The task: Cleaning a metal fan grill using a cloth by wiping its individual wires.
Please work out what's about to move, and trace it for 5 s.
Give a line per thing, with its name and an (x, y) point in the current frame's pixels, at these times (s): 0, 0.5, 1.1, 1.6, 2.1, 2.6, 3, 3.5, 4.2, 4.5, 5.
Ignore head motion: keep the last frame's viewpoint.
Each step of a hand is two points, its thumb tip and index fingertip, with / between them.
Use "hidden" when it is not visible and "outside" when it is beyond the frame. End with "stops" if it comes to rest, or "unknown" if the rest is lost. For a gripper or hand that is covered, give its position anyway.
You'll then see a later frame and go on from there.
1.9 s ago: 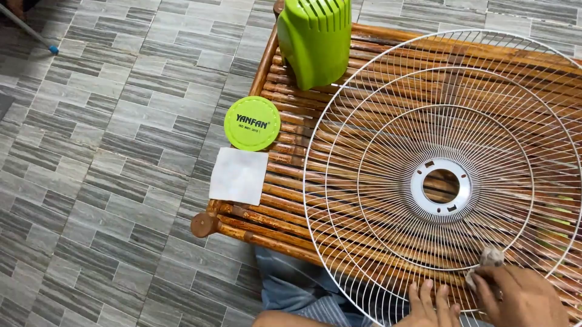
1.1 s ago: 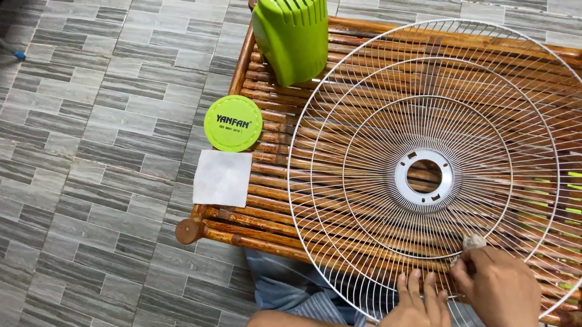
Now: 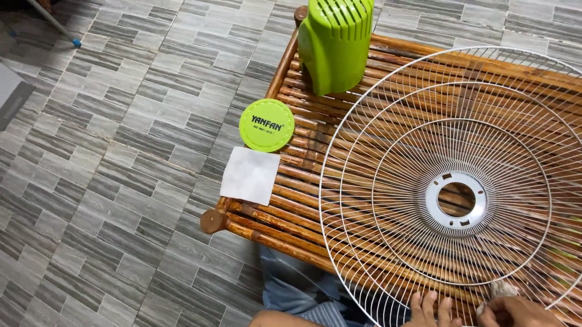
white wire fan grill: (457, 200) (456, 198) (461, 201) (463, 201) (463, 200) (465, 202) (466, 201) (470, 202) (465, 208) (462, 210) (532, 236)
small crumpled gray cloth: (501, 291) (499, 291) (446, 260) (434, 264) (442, 268) (475, 287) (487, 285) (497, 284) (562, 256) outside outside
left hand: outside/(452, 306) (448, 320)/(457, 307) outside/(449, 321) outside/(446, 322) outside/(451, 321) outside/(453, 323) outside/(454, 320) outside/(453, 323) outside/(450, 326) outside (485, 306)/(479, 296)
right hand: (484, 314)/(490, 317) (483, 314)/(490, 310) (446, 284)/(452, 272) (440, 284)/(437, 264) (450, 287)/(454, 274) (488, 296)/(495, 288) (497, 297)/(510, 290) (513, 302)/(520, 288) outside outside outside

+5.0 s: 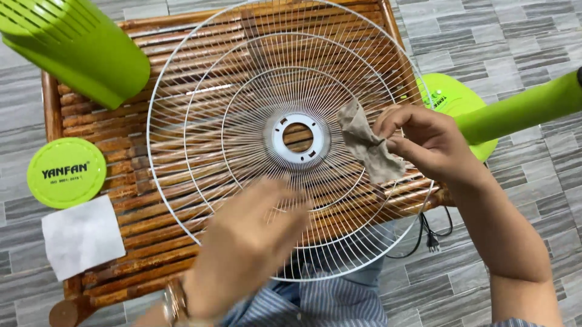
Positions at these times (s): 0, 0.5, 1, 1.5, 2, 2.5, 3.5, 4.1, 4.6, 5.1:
small crumpled gray cloth: (368, 144) (359, 174) (342, 163) (345, 163) (348, 194) (348, 198) (307, 223) (354, 235) (374, 93) (323, 120)
left hand: (310, 215)/(304, 209) (332, 153)/(329, 161) (314, 157)/(304, 162) (320, 160)/(325, 169) (328, 191)/(326, 201) (312, 189)/(298, 179) (305, 207)/(296, 208) (329, 246)/(327, 242) (340, 264)/(342, 251) (336, 264)/(340, 250)
right hand: (388, 148)/(386, 139) (374, 171)/(373, 164) (397, 135)/(372, 132) (347, 220)/(366, 215) (364, 196)/(372, 191) (371, 173)/(365, 175) (363, 179)/(357, 170) (355, 233)/(360, 224) (392, 91)/(394, 84) (334, 121)/(325, 108)

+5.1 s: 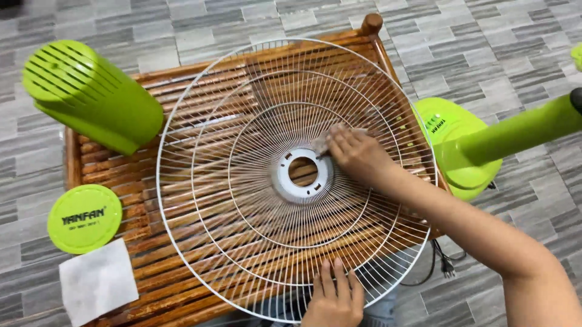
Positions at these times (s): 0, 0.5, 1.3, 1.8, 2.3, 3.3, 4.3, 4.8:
white wire fan grill: (303, 172) (308, 167) (311, 167) (316, 167) (315, 171) (304, 169) (293, 172) (294, 174)
small crumpled gray cloth: (327, 143) (341, 164) (344, 185) (367, 179) (380, 133) (270, 186) (261, 124) (238, 197)
left hand: (348, 288)/(351, 272) (343, 291)/(347, 276) (338, 295)/(344, 278) (325, 294)/(332, 279) (296, 315)/(304, 281) (337, 301)/(339, 280) (206, 255)/(192, 223) (223, 269)/(194, 229)
right hand: (338, 144)/(328, 132) (352, 177)/(347, 166) (366, 190)/(349, 179) (387, 189)/(373, 162) (393, 145)/(382, 134) (295, 209)/(275, 199) (268, 117)/(270, 116) (254, 219)/(236, 214)

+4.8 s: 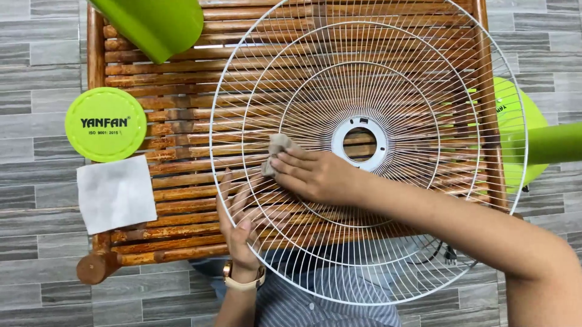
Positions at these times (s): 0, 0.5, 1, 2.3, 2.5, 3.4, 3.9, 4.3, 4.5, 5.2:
small crumpled gray cloth: (277, 153) (290, 188) (304, 198) (306, 190) (315, 202) (346, 217) (370, 222) (398, 207) (405, 190) (299, 74)
left hand: (251, 225)/(225, 175) (249, 226)/(219, 176) (251, 232)/(218, 182) (248, 233)/(213, 188) (247, 232)/(215, 187) (246, 229)/(208, 185) (246, 229)/(211, 185) (246, 231)/(210, 184) (245, 231)/(209, 184) (253, 232)/(221, 186)
right hand: (289, 180)/(273, 171) (307, 217)/(308, 208) (306, 202)/(305, 194) (309, 206)/(315, 205) (327, 217)/(332, 216) (362, 226)/(364, 224) (392, 222)/(393, 226) (417, 220)/(419, 216) (421, 203)/(425, 193) (311, 84)/(307, 85)

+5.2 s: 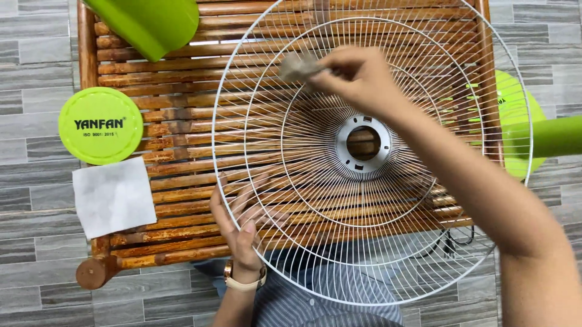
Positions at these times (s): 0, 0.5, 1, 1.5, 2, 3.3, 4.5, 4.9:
white wire fan grill: (363, 144) (360, 140) (365, 142) (346, 119) (343, 124) (334, 55) (342, 63) (339, 60)
small crumpled gray cloth: (299, 68) (218, 121) (225, 127) (359, 188) (421, 224) (376, 205) (298, 196) (302, 274)
left hand: (253, 227)/(221, 181) (253, 230)/(222, 187) (255, 235)/(221, 192) (281, 247)/(223, 210) (284, 273)/(269, 243) (229, 226)/(221, 215) (259, 218)/(255, 227) (252, 224)/(251, 229)
right hand: (311, 78)/(307, 79) (225, 131)/(220, 122) (233, 127)/(232, 131) (368, 202)/(365, 184) (429, 236)/(427, 221) (380, 212)/(384, 203) (307, 212)/(294, 210) (333, 273)/(311, 281)

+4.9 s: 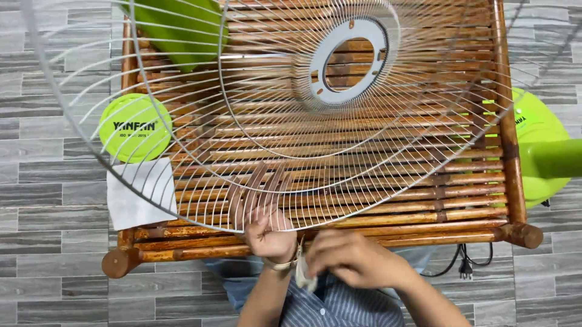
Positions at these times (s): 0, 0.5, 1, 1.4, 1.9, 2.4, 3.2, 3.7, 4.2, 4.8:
white wire fan grill: (348, 65) (344, 70) (347, 70) (344, 67) (352, 66) (346, 68) (336, 70) (325, 67) (327, 69) (322, 71)
small crumpled gray cloth: (305, 271) (323, 158) (316, 183) (317, 203) (356, 154) (351, 192) (332, 209) (436, 147) (358, 204) (447, 113)
left hand: (262, 224)/(260, 227) (265, 230)/(263, 245) (265, 230)/(253, 210) (261, 227)/(261, 240) (265, 225)/(269, 238) (259, 228)/(257, 243) (254, 227)/(257, 247) (253, 222)/(259, 238) (244, 227)/(247, 238) (249, 227)/(252, 248)
right hand: (335, 271)/(312, 278) (330, 170)/(319, 158) (324, 199)/(317, 184) (334, 225)/(317, 208) (373, 172)/(364, 157) (353, 212)/(347, 194) (336, 222)/(335, 211) (458, 153)/(441, 143) (347, 226)/(339, 221) (445, 120)/(436, 116)

